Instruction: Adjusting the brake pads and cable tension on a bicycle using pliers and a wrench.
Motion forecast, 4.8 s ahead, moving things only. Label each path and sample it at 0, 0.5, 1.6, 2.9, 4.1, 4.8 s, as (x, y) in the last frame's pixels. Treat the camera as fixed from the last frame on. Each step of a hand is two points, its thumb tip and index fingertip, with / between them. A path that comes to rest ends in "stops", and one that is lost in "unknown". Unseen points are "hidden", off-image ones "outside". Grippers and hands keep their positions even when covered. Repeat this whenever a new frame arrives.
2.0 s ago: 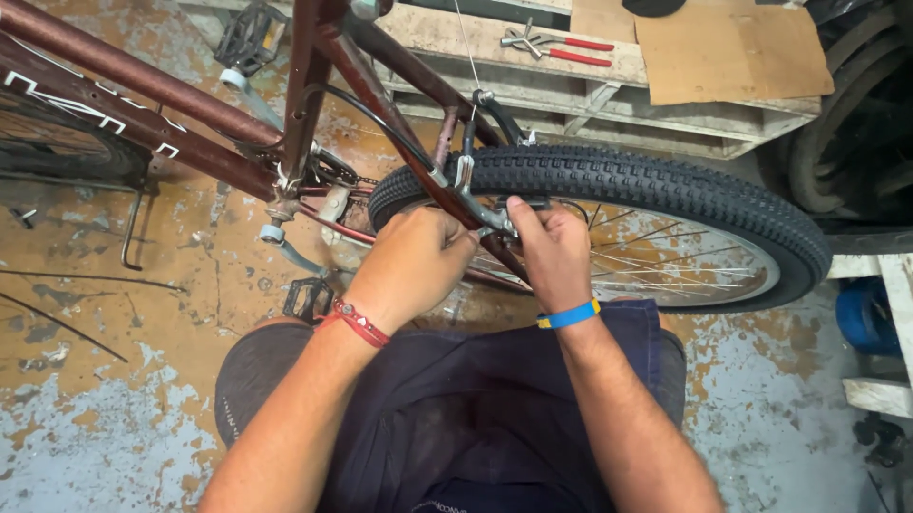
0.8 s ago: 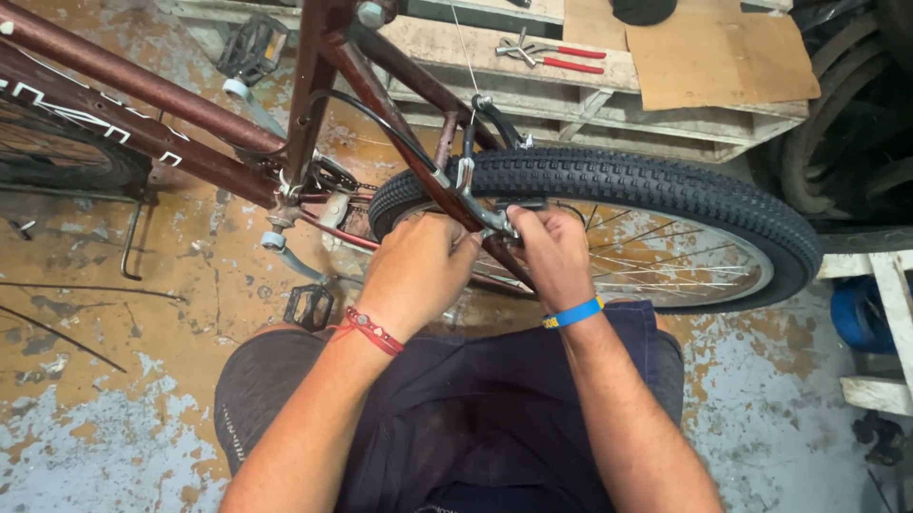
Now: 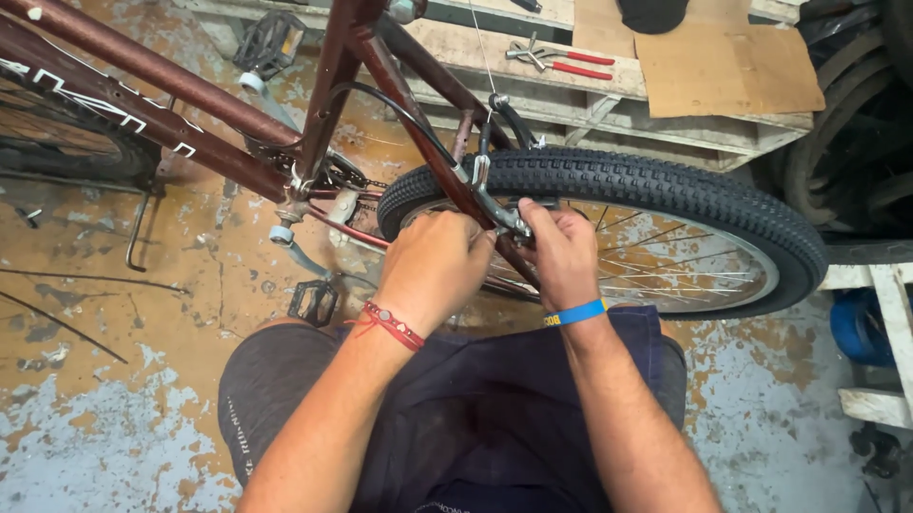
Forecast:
small silver combination wrench: (494, 234) (494, 233) (485, 224) (468, 242) (488, 230) (489, 240)
left hand: (484, 236)/(475, 266) (488, 235)/(476, 268) (486, 227)/(479, 233) (476, 245)/(473, 242) (474, 225)/(481, 250) (479, 252)/(494, 266)

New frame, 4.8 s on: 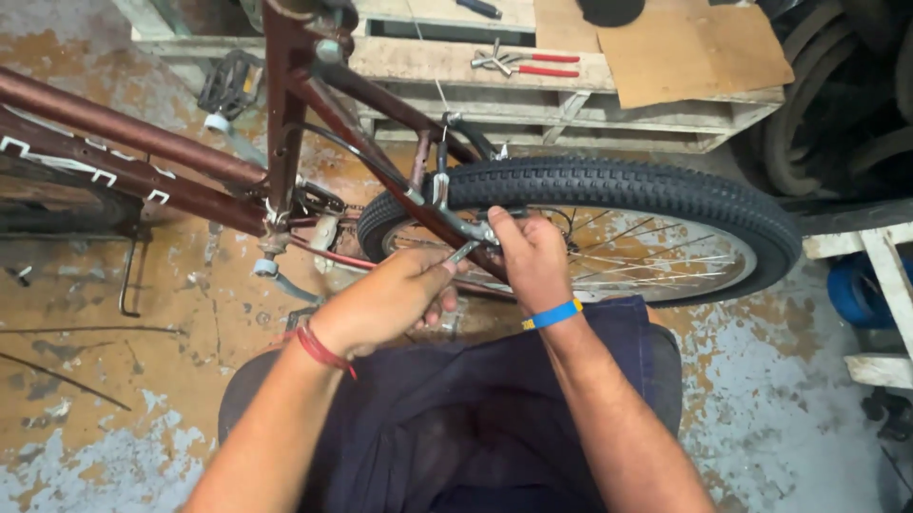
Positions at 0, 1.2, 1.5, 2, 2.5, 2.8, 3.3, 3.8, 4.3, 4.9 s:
small silver combination wrench: (459, 255) (476, 249) (475, 249) (480, 251) (478, 250) (468, 249) (470, 242) (475, 245) (473, 248) (456, 270)
left hand: (449, 269)/(468, 280) (475, 252)/(495, 273) (476, 252)/(491, 277) (481, 256)/(494, 265) (477, 257)/(494, 276) (473, 258)/(485, 266) (478, 245)/(475, 273) (479, 248)/(488, 267) (472, 255)/(491, 269) (456, 280)/(470, 295)
right hand: (498, 216)/(495, 250) (493, 216)/(495, 257) (494, 212)/(497, 255) (497, 212)/(499, 250) (492, 220)/(485, 239) (488, 222)/(484, 233) (498, 207)/(490, 239) (496, 205)/(493, 251) (493, 210)/(492, 250) (500, 225)/(496, 236)

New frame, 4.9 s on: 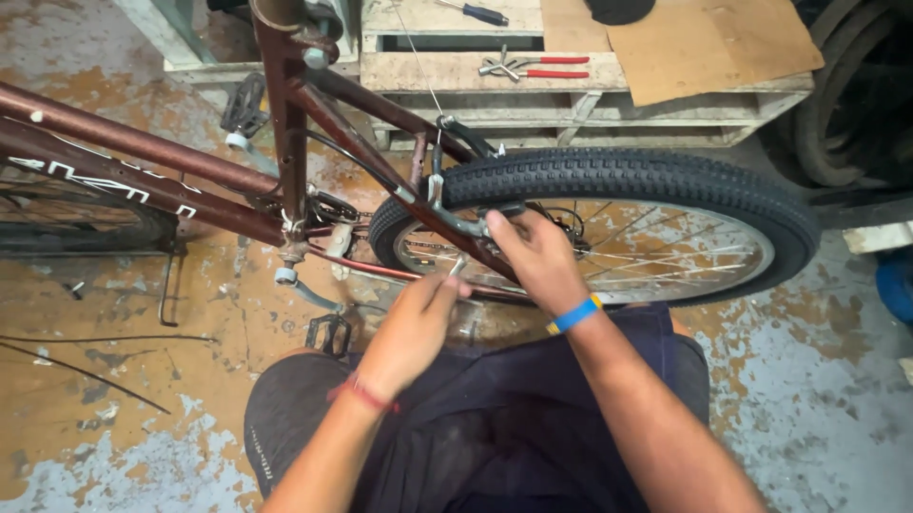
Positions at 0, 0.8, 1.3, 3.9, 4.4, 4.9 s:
small silver combination wrench: (455, 269) (509, 377) outside hidden hidden hidden
silver brake arm with black pad: (481, 227) (502, 212) hidden hidden hidden hidden
left hand: (454, 279)/(471, 294) (526, 377)/(508, 419) unknown
right hand: (499, 224)/(498, 236) (529, 278)/(520, 279) (542, 468)/(495, 432) unknown

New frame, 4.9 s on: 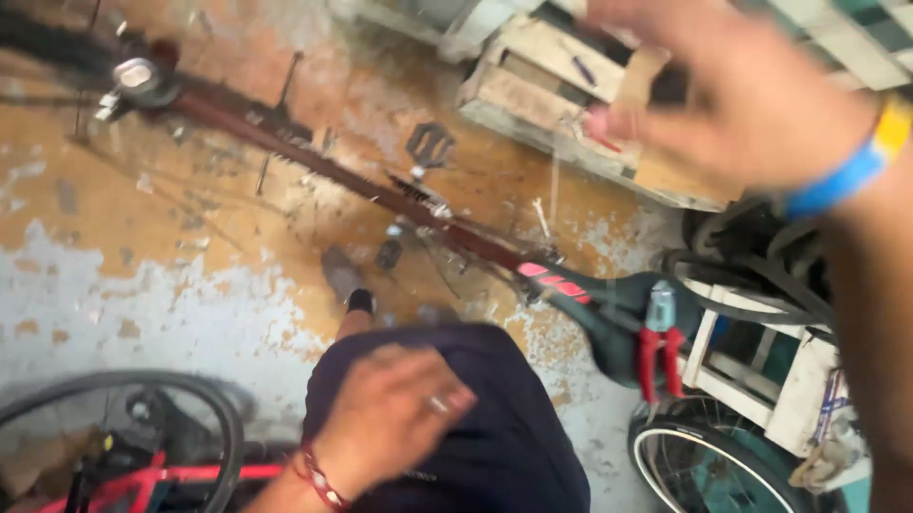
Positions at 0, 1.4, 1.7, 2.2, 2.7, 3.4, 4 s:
small silver combination wrench: (438, 405) (672, 298) (663, 264) (645, 267) (575, 264) (608, 263) hidden
left hand: (470, 392)/(453, 398) (693, 288)/(677, 285) (688, 253)/(662, 254) (664, 255)/(639, 259) (659, 293)/(651, 289) (660, 309)/(654, 306) (567, 327)/(564, 323)

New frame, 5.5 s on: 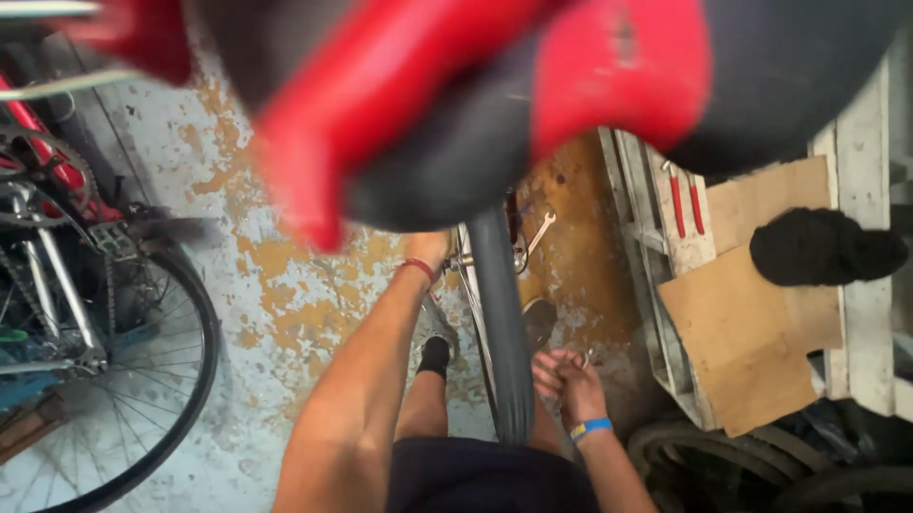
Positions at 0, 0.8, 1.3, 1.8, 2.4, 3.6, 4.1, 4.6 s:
small silver combination wrench: (582, 365) (592, 370) (589, 400) (593, 413) (585, 397) (596, 410) (583, 380) (549, 347)
silver brake arm with black pad: hidden (456, 199) (456, 199) (445, 198) (447, 197) (444, 198) (435, 205) (435, 205)
left hand: (447, 224)/(449, 211) (448, 223)/(449, 217) (432, 251)/(443, 247) (431, 222)/(429, 201) (455, 207)/(451, 203) (463, 200)/(457, 200) (455, 254)/(437, 229) (514, 414)/(513, 410)
right hand: (556, 364)/(557, 357) (576, 370)/(576, 356) (575, 390)/(578, 374) (577, 394)/(572, 388) (571, 376)/(564, 370) (578, 390)/(576, 383) (568, 366)/(560, 357) (543, 353)/(542, 337)

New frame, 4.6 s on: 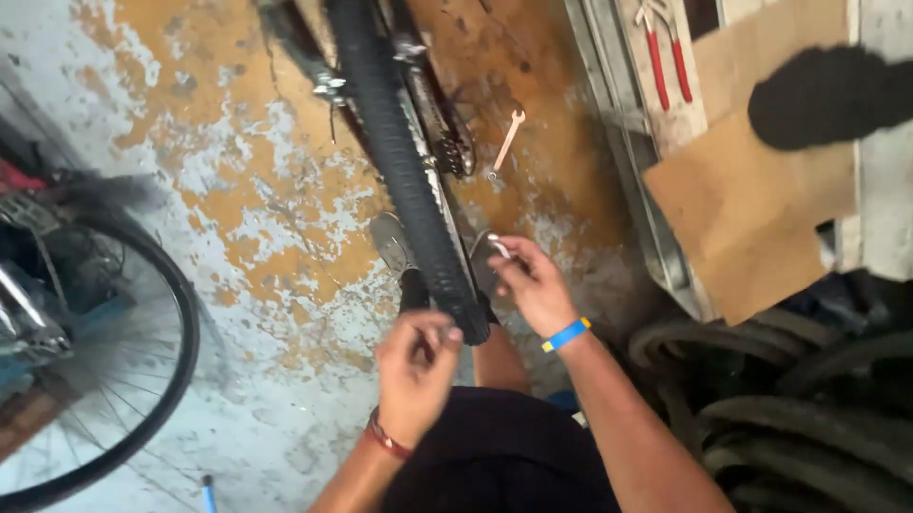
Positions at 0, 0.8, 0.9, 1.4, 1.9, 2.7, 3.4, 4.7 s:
small silver combination wrench: (505, 254) (514, 284) (511, 284) (528, 316) (462, 393) (376, 389) (377, 372) (520, 426)
left hand: (451, 331)/(450, 327) (539, 358)/(538, 358) (538, 358)/(537, 358) (529, 359)/(530, 359) (433, 374)/(448, 373) (342, 362)/(345, 390) (348, 342)/(367, 353) (514, 423)/(521, 387)
right hand: (498, 261)/(497, 243) (518, 287)/(508, 275) (516, 288)/(507, 276) (526, 302)/(514, 292) (471, 366)/(472, 365) (402, 374)/(397, 373) (397, 360)/(401, 359) (495, 419)/(497, 414)

